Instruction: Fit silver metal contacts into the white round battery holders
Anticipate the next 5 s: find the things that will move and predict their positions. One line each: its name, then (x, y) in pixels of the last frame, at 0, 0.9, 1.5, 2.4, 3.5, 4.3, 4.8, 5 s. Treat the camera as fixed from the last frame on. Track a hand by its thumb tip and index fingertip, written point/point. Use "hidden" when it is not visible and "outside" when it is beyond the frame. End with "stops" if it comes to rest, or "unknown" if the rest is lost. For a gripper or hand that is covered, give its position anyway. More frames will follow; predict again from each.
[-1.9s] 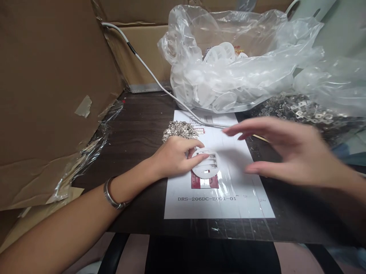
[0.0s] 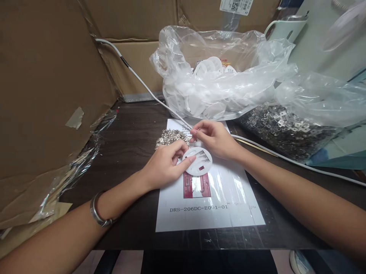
white round battery holder: (197, 161) (189, 156) (192, 167) (194, 165) (192, 164) (192, 167) (191, 165) (189, 170)
small silver metal contact: (192, 133) (205, 143) (195, 151) (194, 151) (196, 152) (196, 155) (194, 155) (193, 159)
left hand: (194, 159)/(186, 158) (195, 154)/(192, 151) (198, 159)/(200, 156) (206, 168)/(206, 154) (200, 163)/(202, 155) (197, 165)/(201, 165) (195, 157)/(202, 156) (197, 161)/(201, 162)
right hand: (189, 131)/(192, 135) (207, 141)/(211, 145) (194, 151)/(197, 152) (197, 151)/(199, 154) (199, 152)/(199, 155) (200, 156)/(201, 157) (199, 156)/(201, 151) (195, 161)/(200, 159)

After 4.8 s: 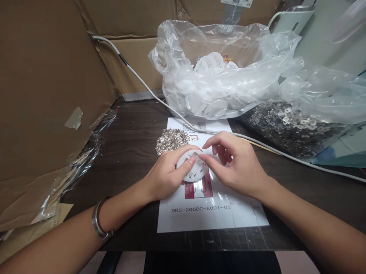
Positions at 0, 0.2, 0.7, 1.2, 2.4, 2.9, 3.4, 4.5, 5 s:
white round battery holder: (192, 165) (190, 170) (189, 169) (188, 170) (191, 179) (192, 178) (191, 174) (190, 171) (189, 171)
thin wooden stick: (259, 146) (259, 146) (259, 144) (260, 144) (236, 163) (236, 161) (277, 125) (331, 78) (313, 92)
left hand: (196, 157)/(204, 155) (198, 161)/(203, 162) (196, 155)/(198, 162) (196, 156)/(197, 164) (203, 171)/(203, 174) (202, 165)/(205, 173) (199, 160)/(200, 170) (197, 158)/(199, 166) (193, 155)/(199, 163)
right hand: (201, 156)/(203, 151) (197, 161)/(202, 159) (246, 142)/(244, 145) (252, 142)/(249, 147) (212, 167)/(212, 178) (213, 167)/(212, 176) unknown

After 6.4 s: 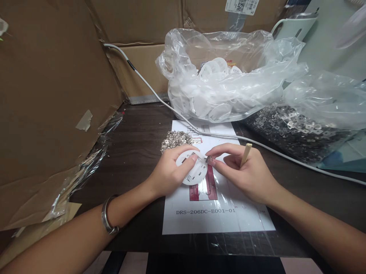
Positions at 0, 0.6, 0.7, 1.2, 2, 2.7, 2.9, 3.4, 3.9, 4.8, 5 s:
thin wooden stick: (245, 156) (230, 170) (230, 170) (235, 160) (238, 153) (252, 148) (242, 149) (237, 149) (235, 153) (231, 153) (232, 152)
flat silver metal contact plate: (208, 158) (204, 159) (204, 159) (202, 157) (202, 158) (199, 157) (198, 155) hidden hidden hidden hidden
right hand: (212, 162)/(206, 159) (213, 162)/(207, 161) (212, 162)/(207, 162) (209, 160)/(207, 162) (206, 161)/(206, 163) (241, 128)/(220, 152) (213, 152)/(215, 156) (209, 154)/(207, 160) (208, 156)/(204, 162) stops

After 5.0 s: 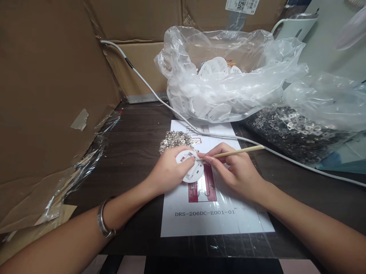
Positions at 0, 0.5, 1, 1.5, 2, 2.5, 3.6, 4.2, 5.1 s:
thin wooden stick: (232, 153) (230, 157) (229, 156) (232, 153) (231, 153) (231, 153) (227, 149) (227, 146) (228, 151)
right hand: (208, 159)/(203, 162) (207, 160)/(201, 161) (207, 160)/(201, 162) (207, 158)/(201, 161) (206, 157)/(199, 160) (205, 156)/(200, 159) (202, 154)/(199, 161) (204, 151)/(201, 161) (202, 154)/(197, 161)

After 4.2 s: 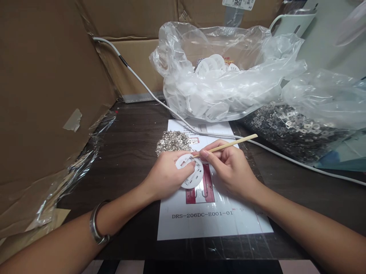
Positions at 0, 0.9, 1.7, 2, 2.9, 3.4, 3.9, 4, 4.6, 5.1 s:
thin wooden stick: (225, 146) (226, 151) (223, 158) (229, 153) (228, 155) (223, 158) (225, 154) (235, 152) (250, 163) (247, 166)
left hand: (195, 162)/(197, 167) (195, 164)/(200, 166) (195, 163)/(199, 167) (196, 162)/(201, 162) (196, 163)/(202, 161) (195, 163)/(197, 170) (197, 162)/(199, 166) (197, 161)/(201, 160) (195, 159)/(203, 161) (193, 158)/(200, 160)
right hand: (201, 151)/(198, 162) (199, 155)/(194, 162) (198, 161)/(193, 162) (202, 158)/(197, 160) (202, 159)/(196, 161) (199, 161)/(194, 162) (201, 158)/(195, 161) (206, 156)/(198, 159) (212, 163)/(207, 156) (211, 163)/(204, 159)

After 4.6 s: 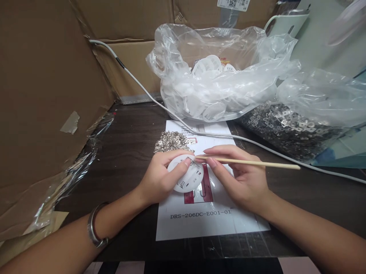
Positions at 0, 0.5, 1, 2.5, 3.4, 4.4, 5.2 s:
white round battery holder: (186, 174) (185, 172) (184, 169) (202, 163) (200, 155) (201, 153) (202, 151)
thin wooden stick: (246, 162) (243, 165) (242, 161) (253, 153) (249, 176) (234, 126) (236, 135)
left hand: (192, 159)/(201, 161) (190, 158)/(198, 160) (189, 156)/(193, 158) (199, 152)/(206, 149) (212, 159)/(203, 134) (208, 162)/(201, 145) (213, 165)/(200, 134)
right hand: (208, 163)/(204, 156) (208, 163)/(201, 159) (208, 162)/(201, 163) (210, 153)/(211, 150) (221, 155)/(213, 153) (233, 142)/(219, 148) (225, 154)/(215, 152)

